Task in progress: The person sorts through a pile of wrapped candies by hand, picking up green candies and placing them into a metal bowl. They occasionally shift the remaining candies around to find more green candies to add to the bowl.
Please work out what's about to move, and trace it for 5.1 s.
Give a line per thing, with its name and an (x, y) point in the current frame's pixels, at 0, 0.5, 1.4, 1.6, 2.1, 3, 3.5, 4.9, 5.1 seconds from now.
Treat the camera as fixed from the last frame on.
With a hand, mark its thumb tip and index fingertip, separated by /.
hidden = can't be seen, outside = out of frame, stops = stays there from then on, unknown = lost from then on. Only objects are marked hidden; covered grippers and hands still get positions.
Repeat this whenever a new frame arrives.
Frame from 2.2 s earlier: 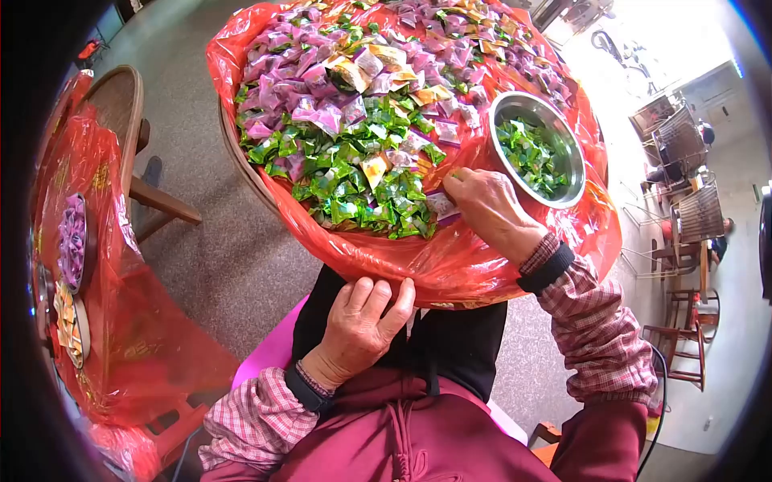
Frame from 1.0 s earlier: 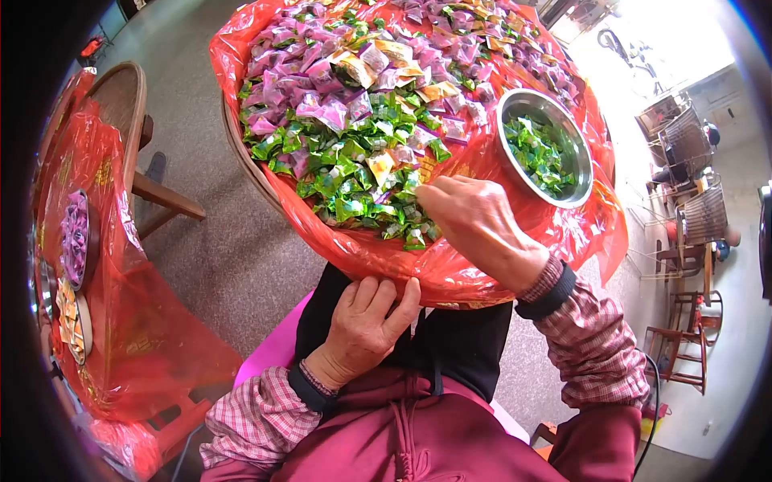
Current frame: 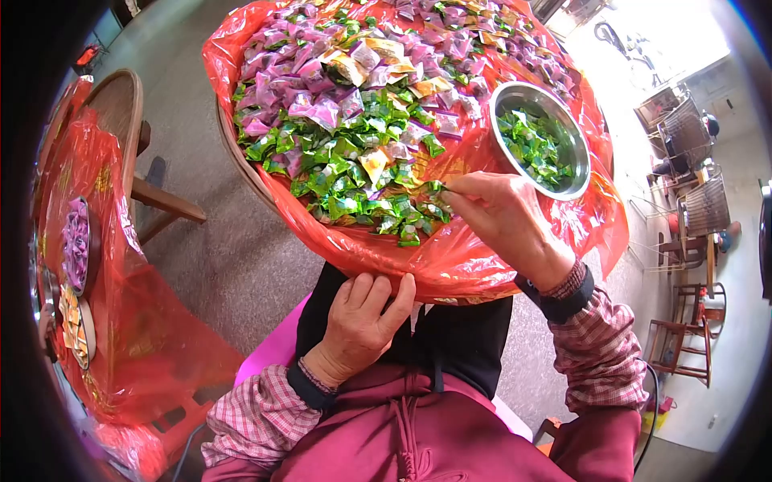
green wrapped candy: (437, 188) (545, 136) hidden hidden hidden hidden hidden hidden hidden
green wrapped candy: hidden (445, 224) (508, 174) hidden hidden hidden hidden hidden hidden
left hand: (389, 310)/(411, 276) (389, 308)/(411, 276) (391, 312)/(408, 284) (397, 309)/(404, 288) (404, 311)/(413, 285) (409, 324)/(418, 310) (411, 325)/(419, 312) (408, 327)/(413, 313) (409, 326)/(411, 314)
right hand: (450, 197)/(456, 197) (548, 143)/(549, 137) (514, 188)/(515, 173) (553, 160)/(555, 143) (435, 213)/(443, 204) (465, 201)/(462, 195) (463, 201)/(466, 182) (424, 210)/(418, 184) (396, 215)/(394, 206)

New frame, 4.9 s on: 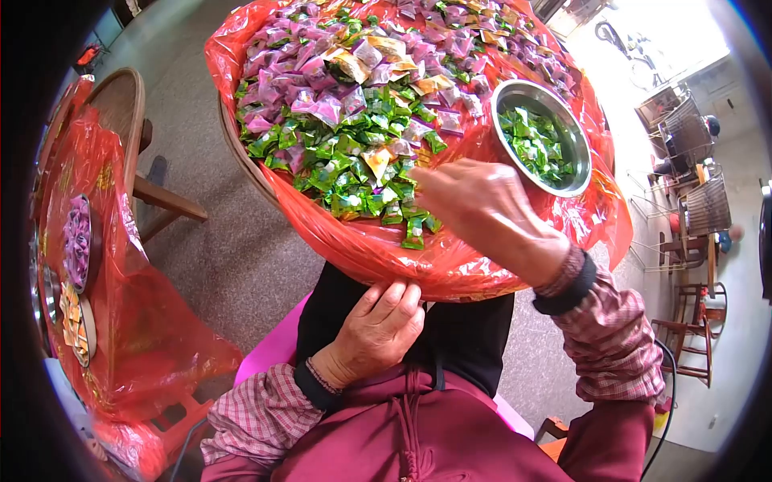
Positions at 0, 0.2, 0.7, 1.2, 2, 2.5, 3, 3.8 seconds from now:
green wrapped candy: (392, 213) (383, 210) (493, 149) hidden hidden hidden hidden hidden
green wrapped candy: (414, 236) (414, 236) (414, 236) (414, 236) (438, 213) hidden hidden hidden
right hand: (426, 205)/(420, 179) (398, 211)/(397, 203) (501, 161)/(507, 156) (445, 225)/(437, 213) (461, 225)/(464, 216) (489, 188)/(498, 188) (442, 227)/(442, 222) (532, 153)/(535, 130)

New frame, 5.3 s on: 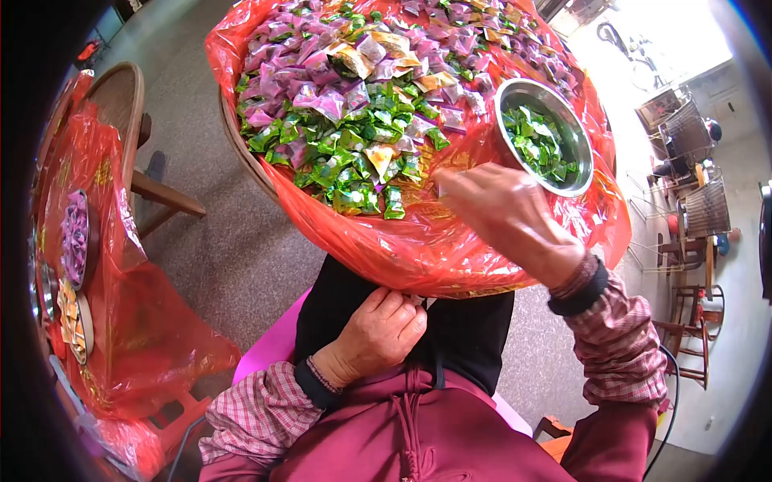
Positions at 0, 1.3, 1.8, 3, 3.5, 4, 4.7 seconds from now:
green wrapped candy: (438, 139) (438, 139) (438, 139) (435, 135) (514, 128) hidden hidden
right hand: (461, 201)/(453, 186) (448, 188)/(446, 179) (435, 188)/(431, 182) (434, 149)/(448, 143) (518, 142)/(517, 127) (430, 183)/(429, 169) (439, 198)/(448, 198)

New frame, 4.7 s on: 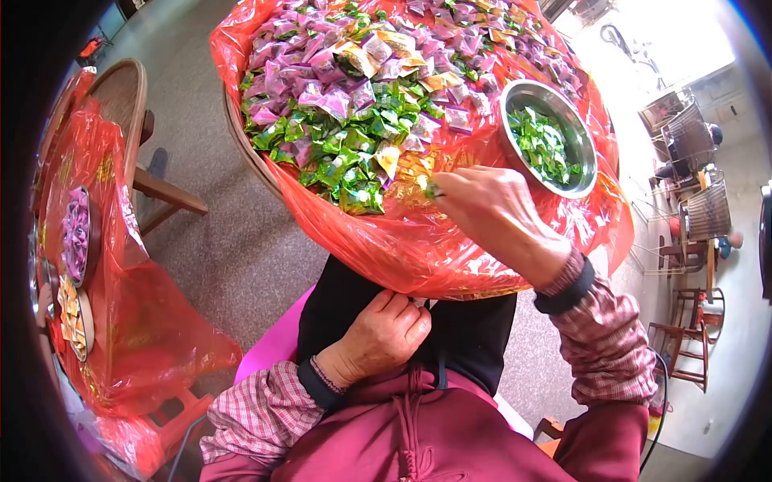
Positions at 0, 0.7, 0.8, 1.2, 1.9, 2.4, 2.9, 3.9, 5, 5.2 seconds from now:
right hand: (444, 198)/(454, 198) (426, 218)/(425, 206) (401, 218)/(399, 204) (397, 207)/(393, 198) (473, 218)/(465, 199) (563, 152)/(564, 141) (435, 215)/(436, 208) (523, 166)/(525, 141) (574, 163)/(582, 148) (567, 197)/(575, 183)

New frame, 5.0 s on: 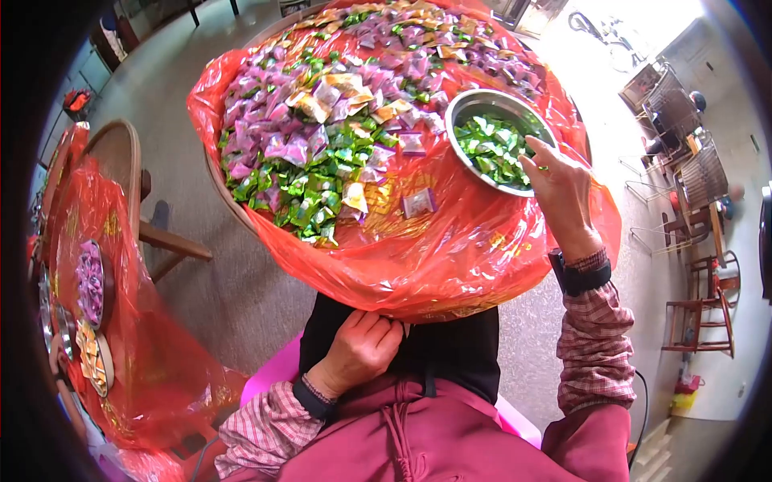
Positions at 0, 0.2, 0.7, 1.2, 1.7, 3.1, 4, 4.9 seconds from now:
metal bowl: (502, 142) (502, 142) (502, 142) (504, 145) (500, 149) (498, 161) stops
left hand: (391, 338)/(396, 329) (381, 345)/(384, 338) (485, 230)/(496, 214) (477, 150)/(488, 137) (457, 121)/(453, 107) (389, 106)/(391, 96) (396, 107)/(394, 100) (335, 142)/(346, 132)
right hand: (522, 161)/(528, 145) (520, 196)/(526, 180) (494, 241)/(502, 228) stops

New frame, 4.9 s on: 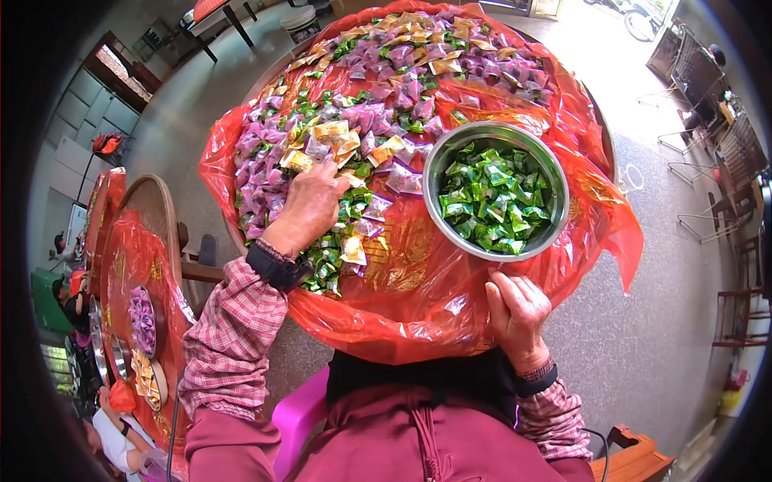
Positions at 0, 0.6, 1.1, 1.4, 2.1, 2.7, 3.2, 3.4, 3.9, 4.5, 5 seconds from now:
green wrapped candy: (352, 181) (422, 180) hidden hidden hidden hidden hidden hidden hidden hidden hidden
green wrapped candy: hidden hidden hidden hidden hidden (348, 201) (449, 185) hidden hidden hidden hidden
green wrapped candy: hidden hidden hidden hidden hidden hidden hidden hidden (370, 182) (427, 166) hidden
left hand: (329, 197)/(338, 185) (425, 160)/(427, 160) (342, 231)/(343, 217) (335, 232)/(333, 218) (410, 176)/(414, 155) (343, 208)/(342, 194) (418, 183)/(433, 155) (382, 190)/(390, 173) (358, 210)/(360, 200) (411, 176)/(417, 164) (367, 185)/(380, 173)

